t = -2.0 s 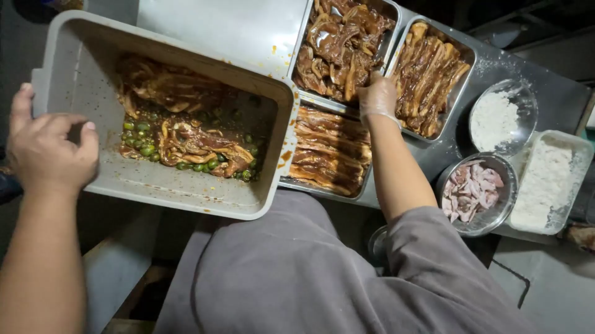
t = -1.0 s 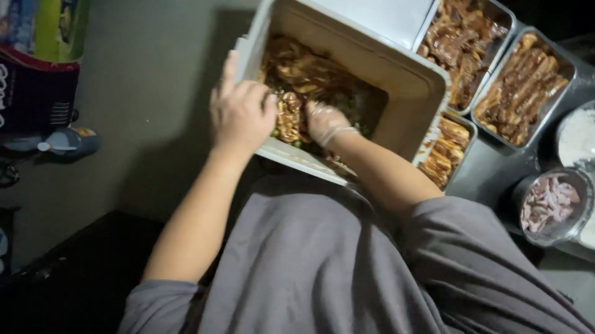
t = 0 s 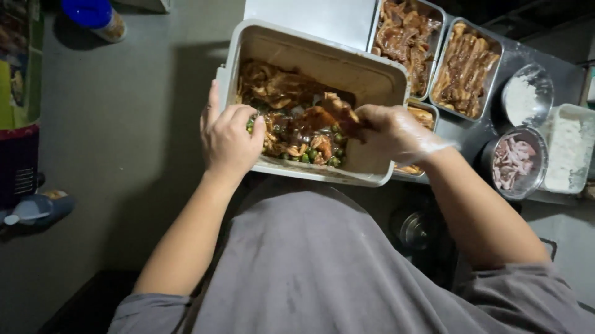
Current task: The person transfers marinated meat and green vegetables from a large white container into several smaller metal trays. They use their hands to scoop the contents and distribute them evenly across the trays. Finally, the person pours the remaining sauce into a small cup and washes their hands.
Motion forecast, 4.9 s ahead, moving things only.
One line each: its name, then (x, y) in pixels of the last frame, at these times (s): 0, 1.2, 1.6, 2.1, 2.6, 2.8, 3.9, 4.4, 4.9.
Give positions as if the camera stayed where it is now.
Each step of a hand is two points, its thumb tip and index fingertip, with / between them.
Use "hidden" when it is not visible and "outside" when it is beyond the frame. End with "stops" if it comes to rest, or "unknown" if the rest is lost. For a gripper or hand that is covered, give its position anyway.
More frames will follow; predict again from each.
large white plastic tub: (314, 104) (318, 107) (318, 106) (308, 111) (292, 113) (291, 108) (280, 112) (278, 118) (281, 112)
bunch of marinated pork strips: (333, 116) (309, 116) (351, 113) (508, 123) (561, 136) (543, 129) (407, 118) stops
small marinated pork strip: hidden hidden hidden hidden hidden hidden (421, 80) (417, 71) (451, 77)
left hand: (261, 118)/(255, 115) (256, 114)/(250, 111) (255, 112)/(248, 111) (252, 109)/(244, 110) (244, 109)/(238, 109) (243, 110)/(235, 110) (236, 119)/(223, 120) (231, 125)/(223, 123) (236, 121)/(228, 118)
right hand: (360, 134)/(354, 126) (313, 130)/(311, 125) (355, 127)/(349, 127) (505, 129)/(508, 124) (542, 145)/(550, 138) (524, 137)/(526, 130) (414, 118)/(408, 124) (411, 73)/(421, 56) (443, 84)/(444, 70)

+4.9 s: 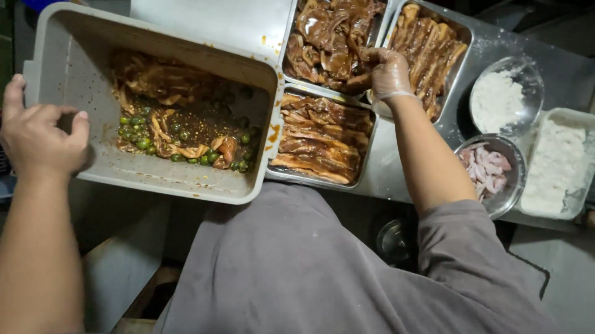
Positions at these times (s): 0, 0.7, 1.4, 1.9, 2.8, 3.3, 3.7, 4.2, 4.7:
large white plastic tub: (156, 104) (153, 98) (153, 98) (154, 101) (153, 103) (152, 101) (164, 99) (133, 98) (119, 96)
small marinated pork strip: (361, 67) (321, 121) (329, 123) (314, 130) (327, 121) (325, 125) hidden hidden hidden
marinated pork slice: (225, 150) (225, 150) (225, 150) (225, 150) (225, 150) (225, 150) (225, 150) (206, 136) (188, 135)
left hand: (79, 114)/(72, 110) (78, 106)/(71, 105) (74, 110)/(66, 107) (71, 109)/(70, 109) (75, 105)/(67, 104) (74, 107)/(67, 106) (80, 108)/(72, 107) (65, 114)/(63, 114) (58, 113)/(60, 116)
right hand: (360, 74)/(357, 58) (338, 125)/(317, 126) (350, 139)/(338, 116) (307, 127)/(330, 127) (334, 117)/(334, 108) (333, 142)/(338, 121) (306, 101)/(293, 104) (202, 122)/(211, 115) (189, 141)/(197, 137)

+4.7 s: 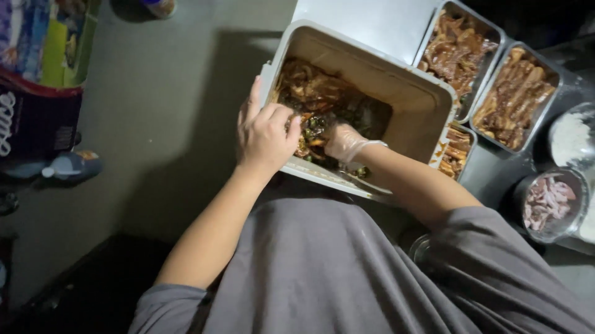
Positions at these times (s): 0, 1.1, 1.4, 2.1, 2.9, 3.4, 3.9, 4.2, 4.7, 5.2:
large white plastic tub: (358, 111) (335, 112) (329, 115) (361, 116) (347, 118) (349, 118) (353, 119) (352, 116) (347, 111) (331, 107)
marinated pork slice: (324, 141) (526, 55) (490, 62) (455, 63) stops
handful of marinated pork belly: hidden (312, 136) (312, 136) (312, 136) (351, 145) (313, 153) (329, 145) (335, 148) (520, 162) (511, 168)
left hand: (297, 118)/(292, 120) (282, 113)/(274, 111) (281, 115)/(273, 115) (281, 111)/(283, 109) (288, 120)/(282, 115) (287, 123)/(283, 116) (289, 120)/(286, 114) (288, 118)/(285, 115) (285, 111)/(282, 107) (274, 105)/(268, 104)
right hand: (326, 147)/(327, 144) (539, 52)/(554, 39) (502, 53)/(513, 48) (334, 136)/(330, 137) (348, 130)/(350, 127) (310, 158)/(309, 158) (343, 141)/(338, 139) (358, 143)/(353, 140) outside/(578, 148) (545, 164)/(534, 156)

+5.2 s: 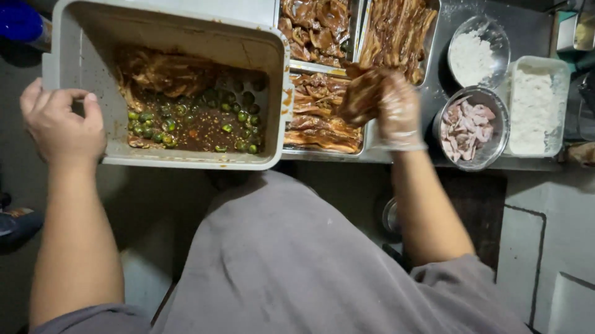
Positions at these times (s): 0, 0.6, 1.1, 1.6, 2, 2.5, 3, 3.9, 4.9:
large white plastic tub: (172, 85) (163, 93) (165, 93) (165, 89) (182, 83) (146, 77) (142, 84) (154, 85) (159, 98)
handful of marinated pork belly: (363, 95) (321, 133) (320, 125) (323, 126) stops
long marinated pork slices: (175, 74) (175, 74) (175, 74) (175, 74) (175, 74) (170, 77) (199, 117) (218, 120) (206, 131)
left hand: (88, 96)/(83, 97) (87, 105)/(83, 101) (87, 106)/(83, 103) (91, 105)/(88, 103) (100, 102)/(93, 100) (79, 102)/(75, 100) (82, 109)/(73, 103) (95, 109)/(87, 106) (92, 116)/(84, 111)
right hand: (382, 78)/(373, 73) (332, 144)/(335, 145) (342, 120)/(341, 114) (343, 142)/(348, 132) (220, 110)/(215, 97) (172, 100)/(173, 93) (189, 123)/(203, 117) (225, 112)/(229, 108) (188, 131)/(201, 117)

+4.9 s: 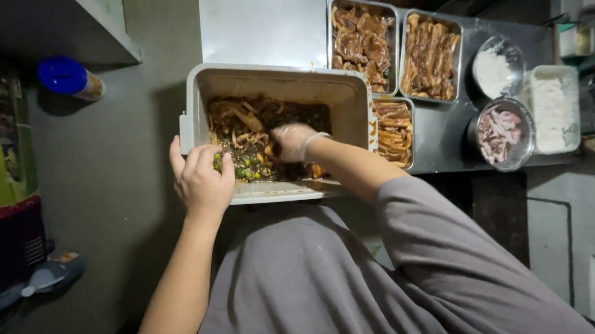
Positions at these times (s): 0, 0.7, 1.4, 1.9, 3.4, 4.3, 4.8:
large white plastic tub: (279, 134) (279, 128) (279, 136) (281, 134) (266, 141) (267, 133) (298, 121)
long marinated pork slices: (286, 156) (288, 151) (286, 150) (309, 137) (411, 54) (426, 46) (424, 53)
left hand: (225, 156)/(219, 153) (223, 153)/(217, 151) (225, 154)/(220, 150) (227, 149)/(221, 147) (261, 168)/(256, 166) (268, 162)/(265, 161) (234, 146)/(233, 146)
right hand: (274, 158)/(280, 144) (291, 145)/(292, 136) (291, 136)/(290, 137) (325, 112)/(320, 116) (424, 30)/(424, 22) (407, 73)/(410, 75) (396, 54)/(392, 43)

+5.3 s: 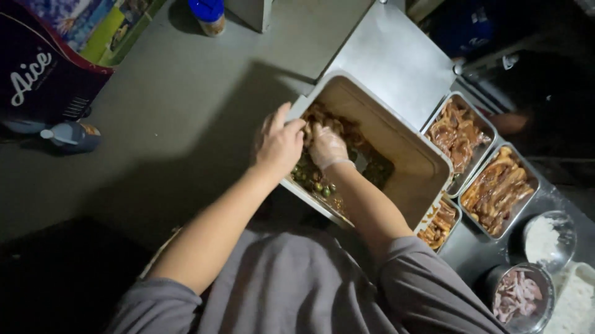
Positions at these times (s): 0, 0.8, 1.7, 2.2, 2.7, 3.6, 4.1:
clump of marinated pork: (321, 125) (341, 147) (320, 166) (324, 162) (325, 152) (333, 172) (330, 164)
right hand: (311, 142)/(315, 130) (339, 179)/(361, 157) (325, 187)/(322, 179) (314, 185)/(327, 165) (335, 146)/(340, 134) (351, 168)/(354, 170) (305, 179)/(302, 175)

